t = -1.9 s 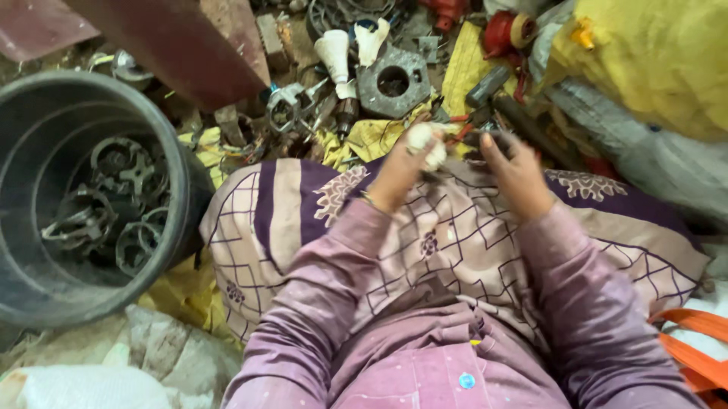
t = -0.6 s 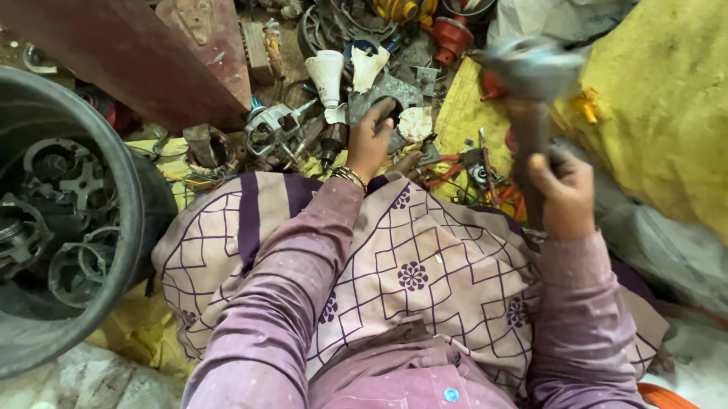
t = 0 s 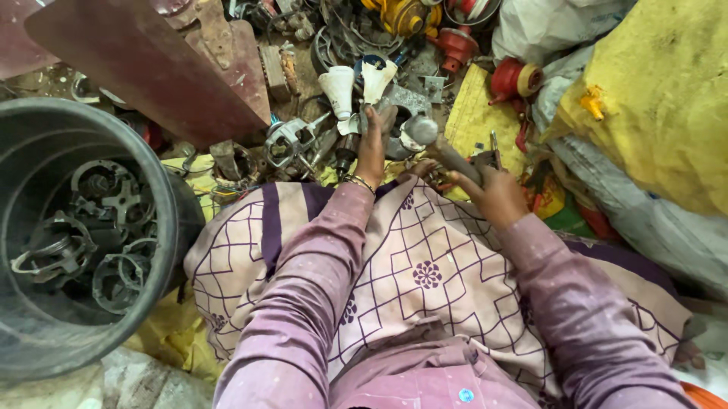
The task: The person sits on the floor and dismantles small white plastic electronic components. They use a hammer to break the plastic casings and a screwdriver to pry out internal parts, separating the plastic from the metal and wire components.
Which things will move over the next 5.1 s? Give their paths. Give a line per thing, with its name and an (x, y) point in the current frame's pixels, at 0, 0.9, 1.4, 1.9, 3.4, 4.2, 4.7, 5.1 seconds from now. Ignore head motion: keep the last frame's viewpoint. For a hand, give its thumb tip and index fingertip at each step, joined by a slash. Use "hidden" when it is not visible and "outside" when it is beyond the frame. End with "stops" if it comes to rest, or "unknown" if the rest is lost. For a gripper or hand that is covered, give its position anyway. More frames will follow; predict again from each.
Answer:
hammer with steel head and wooden handle: (448, 156) (475, 152) (546, 133) (525, 131) (525, 164) stops
round white plastic bulb disc: (409, 139) (409, 139) (409, 139) (444, 132) (478, 156) (484, 162) (479, 164) (479, 166)
left hand: (367, 113)/(389, 106) (368, 113)/(396, 106) (369, 111)/(398, 100) (436, 163)/(427, 122) (429, 160)/(444, 135) (449, 174)/(462, 152) (452, 161)/(450, 150) (434, 139)/(435, 143)
right hand: (456, 176)/(474, 178) (480, 169)/(497, 179) (515, 162)/(524, 156) (519, 160)/(546, 166) (474, 163)/(469, 164) (479, 160)/(462, 158) (468, 166)/(457, 161) (458, 173)/(453, 165)

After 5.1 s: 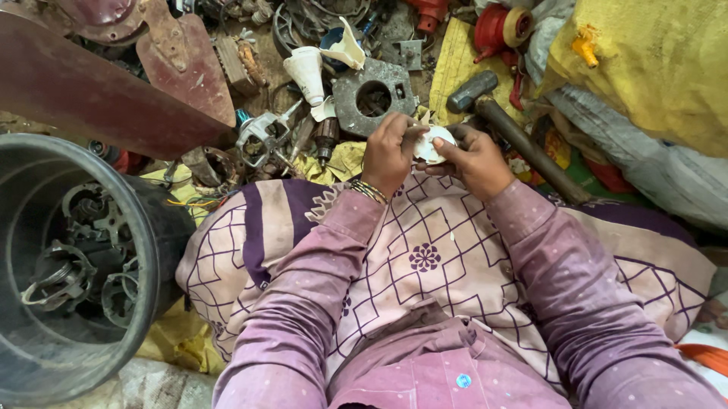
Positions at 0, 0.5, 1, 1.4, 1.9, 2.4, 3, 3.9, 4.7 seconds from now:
hammer with steel head and wooden handle: (507, 127) (507, 127) (507, 127) (507, 127) (507, 127) (507, 127) (507, 127) (497, 130) (524, 89)
round white plastic bulb disc: (433, 144) (439, 132) (425, 129) (432, 127) (426, 135) (428, 142) (430, 142) (388, 120) (392, 119)
left hand: (404, 115)/(406, 119) (399, 110)/(400, 127) (432, 146)/(412, 130) (426, 141)/(413, 111) (433, 146)/(424, 116) (430, 136)/(421, 113) (431, 132)/(424, 108) (398, 139)/(378, 97) (364, 95)/(369, 80)
right hand: (435, 147)/(431, 139) (461, 123)/(446, 114) (444, 136)/(435, 129) (444, 130)/(435, 134) (441, 133)/(433, 135) (439, 137)/(432, 129) (440, 130)/(432, 123) (508, 160)/(524, 150) (496, 133)/(500, 130)

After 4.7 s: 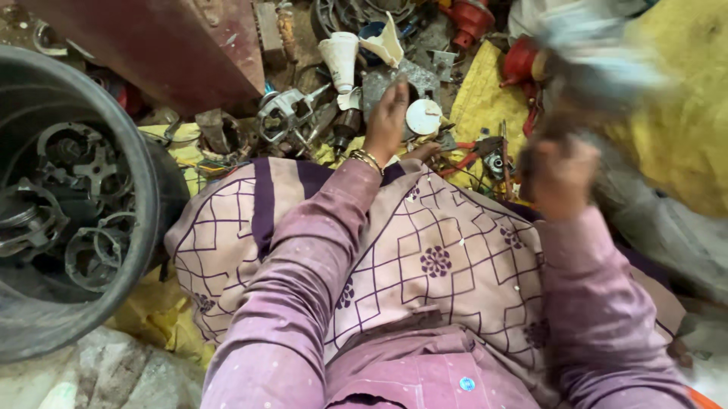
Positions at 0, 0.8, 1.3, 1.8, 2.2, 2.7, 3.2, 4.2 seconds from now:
hammer with steel head and wooden handle: (574, 108) (510, 124) (622, 88) (492, 128) (589, 112) (560, 122) (473, 136) (517, 119)
round white plastic bulb disc: (424, 116) (424, 116) (424, 116) (424, 116) (424, 116) (424, 116) (424, 116) (474, 136)
left hand: (405, 88)/(408, 74) (393, 87)/(409, 76) (390, 86)/(408, 77) (388, 85)/(407, 78) (388, 88)/(408, 79) (389, 89)/(407, 81) (398, 94)/(402, 81) (457, 137)/(463, 113)
right hand: (533, 147)/(536, 145) (492, 141)/(507, 148) (572, 132)/(551, 139) (483, 146)/(502, 160) (529, 135)/(531, 127) (531, 151)/(534, 148) (467, 160)/(490, 165) (474, 152)/(487, 129)

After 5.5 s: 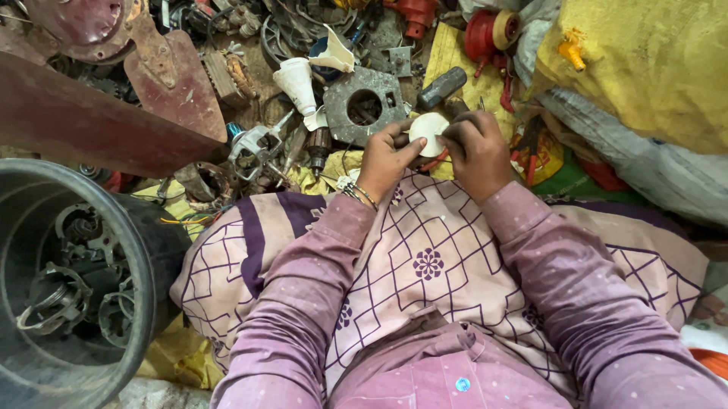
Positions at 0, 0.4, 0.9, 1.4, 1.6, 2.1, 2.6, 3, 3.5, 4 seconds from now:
round white plastic bulb disc: (429, 134) (434, 132) (416, 158) (369, 129) (402, 147) (418, 150) (424, 156) (418, 144) (421, 138) (421, 138)
left hand: (424, 140)/(424, 121) (432, 142)/(429, 123) (417, 132)/(424, 130) (355, 105)/(369, 111) (392, 118)/(406, 127) (422, 165)/(427, 117) (425, 171)/(432, 119) (419, 150)/(426, 118) (413, 142)/(418, 121) (413, 138)/(418, 129)
right hand: (443, 139)/(452, 133) (453, 131)/(461, 131) (428, 151)/(438, 143) (445, 140)/(453, 126) (434, 138)/(444, 111) (421, 144)/(431, 132) (441, 126)/(445, 140) (456, 115)/(463, 102) (435, 132)/(438, 125) (432, 136)/(437, 121)

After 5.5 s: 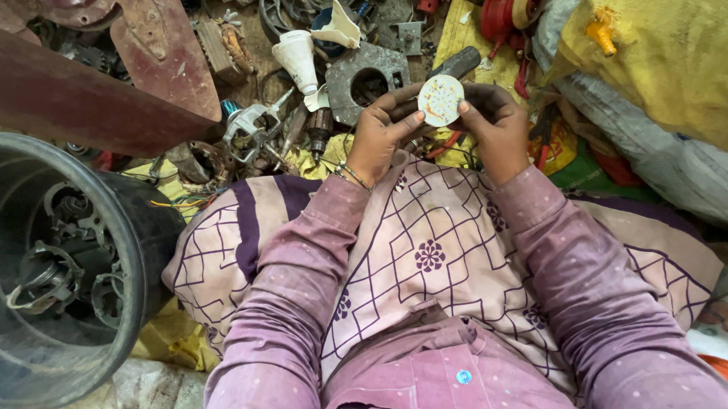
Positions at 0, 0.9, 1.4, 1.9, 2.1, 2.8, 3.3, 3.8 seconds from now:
hammer with steel head and wooden handle: (471, 85) (477, 103) (473, 95) (461, 89) (421, 125) (440, 110) (446, 105) (433, 110)
round white plastic bulb disc: (440, 100) (397, 96) (384, 106) (386, 108) (383, 109) (387, 107) stops
left hand: (420, 116)/(423, 84) (394, 102)/(388, 97) (390, 126)/(371, 94) (391, 126)/(373, 93) (388, 124)/(375, 95) (392, 127)/(376, 95) (397, 128)/(369, 89) (407, 128)/(372, 86)
right hand: (465, 102)/(463, 88) (467, 112)/(493, 85) (476, 111)/(499, 98) (464, 103)/(470, 113) (429, 133)/(454, 128) (439, 118)/(466, 117) (442, 113)/(468, 118) (427, 122)/(463, 121)

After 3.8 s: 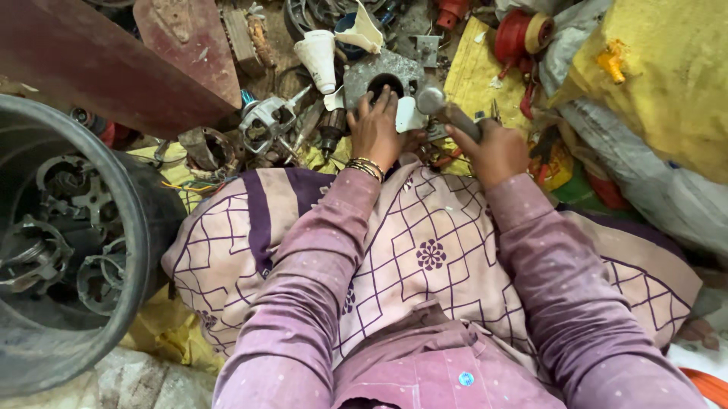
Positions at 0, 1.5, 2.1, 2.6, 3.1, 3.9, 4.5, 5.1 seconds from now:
hammer with steel head and wooden handle: (458, 120) (499, 120) (502, 105) stops
round white plastic bulb disc: (409, 114) (413, 103) (447, 132) (431, 135) (441, 129) (441, 126) (464, 102) (460, 122)
left hand: (423, 135)/(393, 90) (421, 116)/(411, 93) (442, 116)/(443, 127) (436, 109)/(426, 120) (432, 104)/(434, 105) (373, 81)/(385, 95) (444, 120)/(439, 114) (435, 127)/(428, 120)
right hand: (446, 131)/(479, 134) (492, 137)/(518, 123) (460, 133)/(460, 111) (490, 122)/(488, 106) (453, 135)/(454, 127) (455, 128)/(455, 127) (475, 113)/(477, 106) (454, 126)/(457, 119)

